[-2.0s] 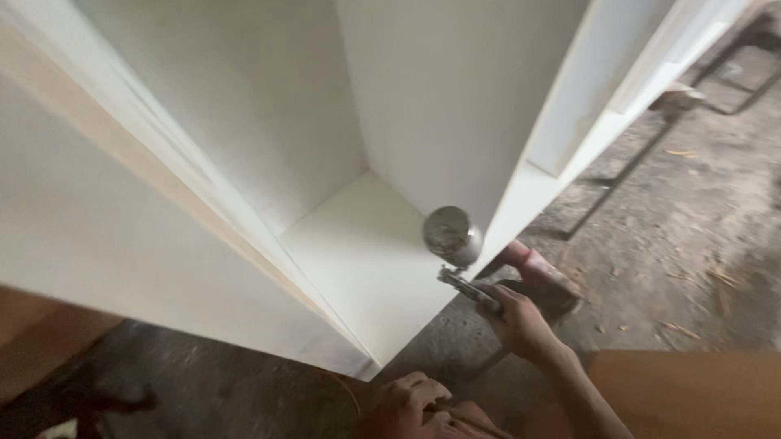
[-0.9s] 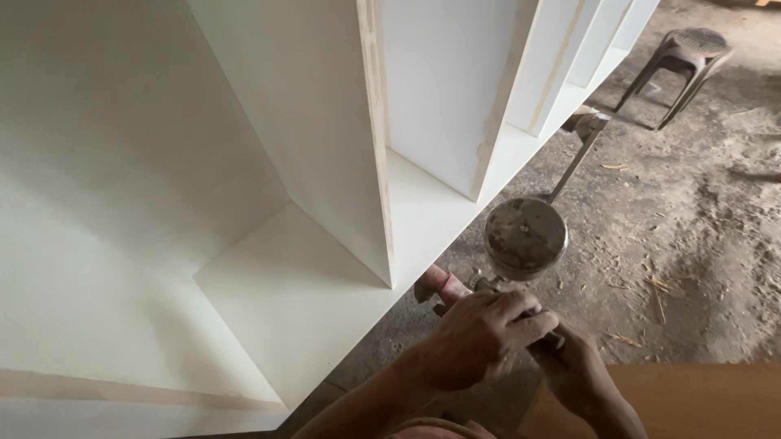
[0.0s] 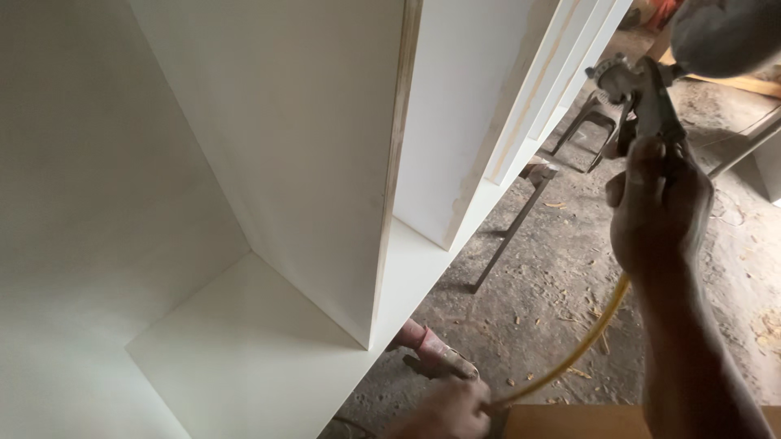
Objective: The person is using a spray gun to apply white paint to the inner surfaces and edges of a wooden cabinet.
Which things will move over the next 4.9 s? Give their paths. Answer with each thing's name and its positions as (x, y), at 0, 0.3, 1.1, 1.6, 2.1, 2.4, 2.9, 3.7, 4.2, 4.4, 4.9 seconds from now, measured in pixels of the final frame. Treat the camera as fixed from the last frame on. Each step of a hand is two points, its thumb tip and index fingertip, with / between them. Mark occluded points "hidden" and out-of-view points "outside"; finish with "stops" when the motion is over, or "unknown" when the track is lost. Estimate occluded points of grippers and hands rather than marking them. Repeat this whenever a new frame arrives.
metal spray gun with paint cup: (659, 79) (644, 126) outside outside (580, 161) (545, 196) (580, 160) (530, 215) (505, 237) (494, 241) (479, 252)
yellow air hose: (576, 354) (567, 407) (580, 345) (572, 340) (532, 395) (513, 404) (512, 387) (492, 402) (490, 410) (486, 409) (482, 409)
left hand: (479, 413)/(474, 403) (438, 388)/(442, 374) (445, 342)/(445, 327) (450, 345)/(448, 330) (450, 363)/(442, 354) (453, 362)/(441, 354) (450, 367)/(438, 363) (458, 366)/(459, 361) stops
right hand: (651, 140)/(625, 146) (635, 193)/(630, 213) (746, 55)/(727, 89) (707, 81)/(699, 105) (571, 220)/(579, 230) (544, 241)/(550, 253) (570, 218)/(578, 224) (522, 261)/(530, 264) (497, 274)/(509, 279) (487, 277)/(500, 281) (473, 281)/(486, 287)

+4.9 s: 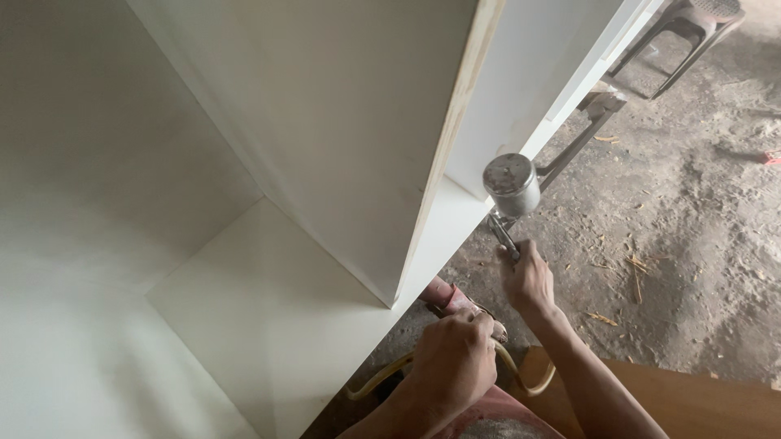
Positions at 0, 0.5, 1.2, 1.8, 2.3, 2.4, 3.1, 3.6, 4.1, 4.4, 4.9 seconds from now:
metal spray gun with paint cup: (510, 215) (511, 219) (518, 226) (575, 197) (533, 192) (527, 195) (510, 192) (471, 194) (469, 166) (461, 195) (468, 172)
yellow air hose: (519, 382) (518, 383) (517, 381) (529, 385) (521, 377) (521, 377) (515, 370) (514, 351) (514, 330) stops
left hand: (493, 341)/(495, 329) (497, 346)/(499, 334) (496, 347)/(493, 333) (501, 352)/(494, 346) (496, 351)/(488, 341) (496, 353)/(488, 342) (493, 352)/(486, 339) (482, 332)/(478, 328) (493, 327)/(484, 316) (493, 326)/(479, 310) (490, 326)/(481, 317)
right hand: (503, 246)/(516, 250) (506, 255)/(518, 260) (509, 261)/(523, 267) (562, 249)/(567, 248) (522, 233)/(535, 237) (517, 235)/(530, 239) (498, 232)/(507, 233) (470, 225)/(485, 225) (466, 202)/(479, 203) (451, 208)/(467, 209) (461, 209)/(475, 205)

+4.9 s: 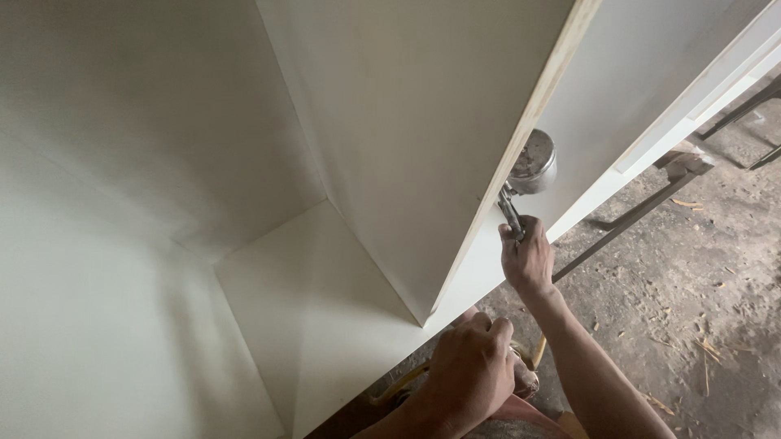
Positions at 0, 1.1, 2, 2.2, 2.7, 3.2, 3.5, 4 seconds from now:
metal spray gun with paint cup: (520, 188) (564, 260) (484, 190) (491, 180) (469, 153) (463, 168) (483, 164) (758, 32)
yellow air hose: (532, 361) (541, 413) (544, 358) (543, 354) (548, 260) (553, 267) (553, 341) (670, 380)
left hand: (509, 352)/(502, 340) (519, 375)/(520, 366) (513, 363)/(506, 348) (527, 353)/(514, 347) (535, 351)/(523, 329) (543, 349)/(522, 330) (546, 366)/(523, 334) (575, 351)/(567, 329)
right hand: (505, 225)/(522, 223) (545, 291)/(560, 296) (479, 221)/(490, 223) (480, 212)/(489, 209) (455, 190)/(479, 189) (454, 200)/(476, 201) (473, 193)/(489, 199) (711, 119)/(707, 107)

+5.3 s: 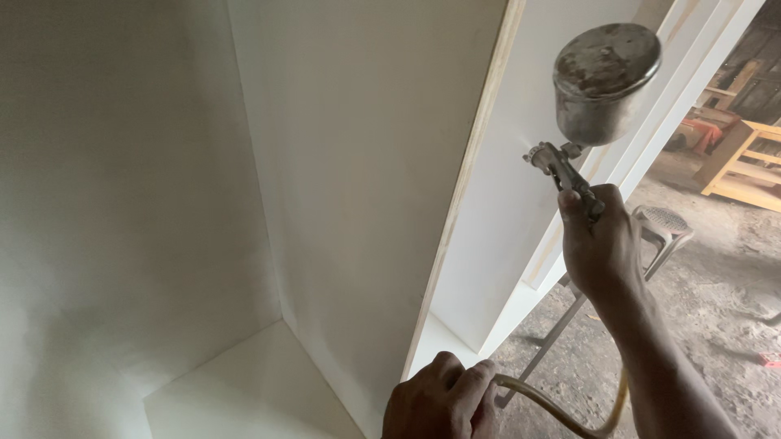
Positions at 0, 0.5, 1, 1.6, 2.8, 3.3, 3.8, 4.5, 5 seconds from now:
metal spray gun with paint cup: (578, 141) (613, 78) (544, 72) (544, 63) (516, 119) (493, 186) (506, 188) (709, 38) (761, 55)
yellow air hose: (571, 423) (566, 389) (552, 364) (527, 340) (525, 361) (521, 398) (524, 402) (570, 370) (577, 399)
left hand: (490, 392)/(486, 366) (487, 385)/(481, 362) (483, 381)/(478, 357) (475, 372)/(474, 351) (472, 386)/(470, 368) (474, 395)/(471, 381) (475, 393)/(472, 381) (494, 401)/(491, 378) (494, 412)/(491, 392)
right hand: (570, 192)/(577, 209) (594, 132)/(593, 151) (530, 121)/(533, 141) (515, 108)/(523, 130) (498, 162)/(502, 176) (475, 221)/(488, 232) (495, 227)/(499, 233) (683, 93)/(663, 100) (719, 121)/(693, 121)

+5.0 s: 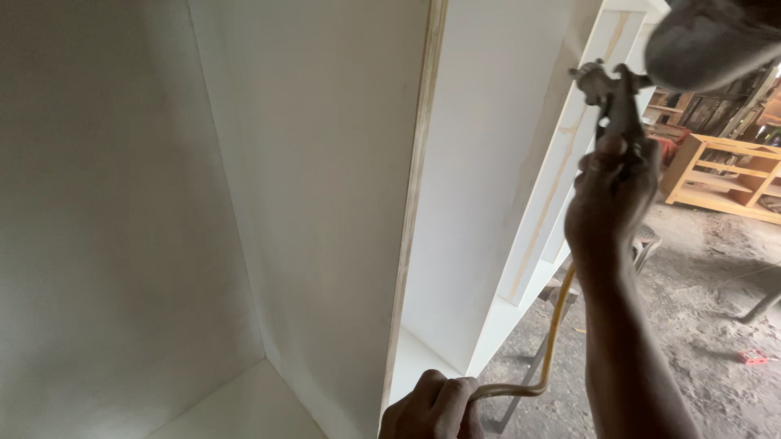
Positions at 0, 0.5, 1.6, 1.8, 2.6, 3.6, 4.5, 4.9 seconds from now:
metal spray gun with paint cup: (644, 80) (645, 76) (699, 62) (686, 89) (749, 58) (606, 205) (644, 146) (710, 60)
yellow air hose: (543, 380) (552, 389) (590, 406) outside (634, 434) outside outside (591, 396)
left hand: (472, 404)/(468, 385) (479, 409)/(471, 397) (492, 417)/(484, 405) (511, 424)/(501, 410) (521, 424)/(508, 418) outside/(500, 432) (500, 424)/(488, 415) (491, 415)/(480, 408)
right hand: (621, 132)/(606, 133) (612, 139)/(610, 157) (677, 126)/(680, 149) (672, 154)/(684, 172) (738, 119)/(740, 147) (600, 262)/(616, 273) (642, 205)/(651, 215) (696, 126)/(699, 140)

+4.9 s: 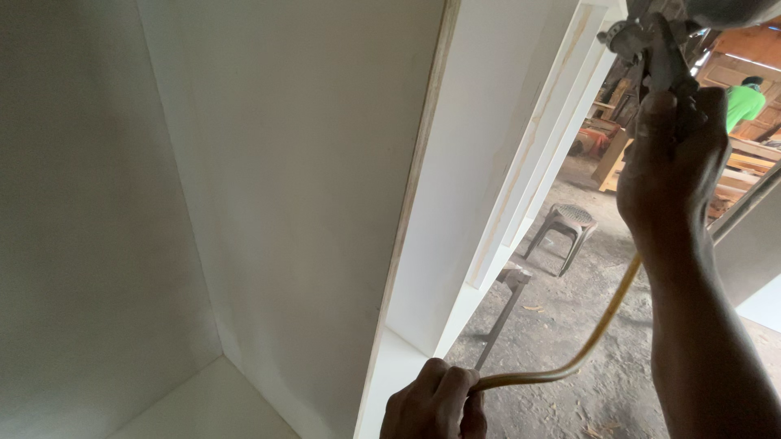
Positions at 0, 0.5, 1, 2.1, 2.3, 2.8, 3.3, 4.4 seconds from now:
metal spray gun with paint cup: (669, 37) (602, 110) (550, 187) (448, 312) (455, 275) (383, 153) (310, 223) (313, 239)
yellow air hose: (574, 366) (581, 419) (532, 437) outside outside (458, 357) (412, 363) (420, 374)
left hand: (481, 395)/(470, 390) (481, 406)/(471, 397) (483, 425)/(476, 417) outside outside (406, 385)/(403, 363) (394, 386)/(384, 371) (385, 387)/(379, 379)
right hand: (658, 101)/(660, 115) (590, 167)/(605, 183) (547, 238)/(562, 247) (457, 350)/(461, 351) (463, 316)/(460, 312) (380, 198)/(382, 196) (301, 261)/(330, 255) (309, 278)/(337, 271)

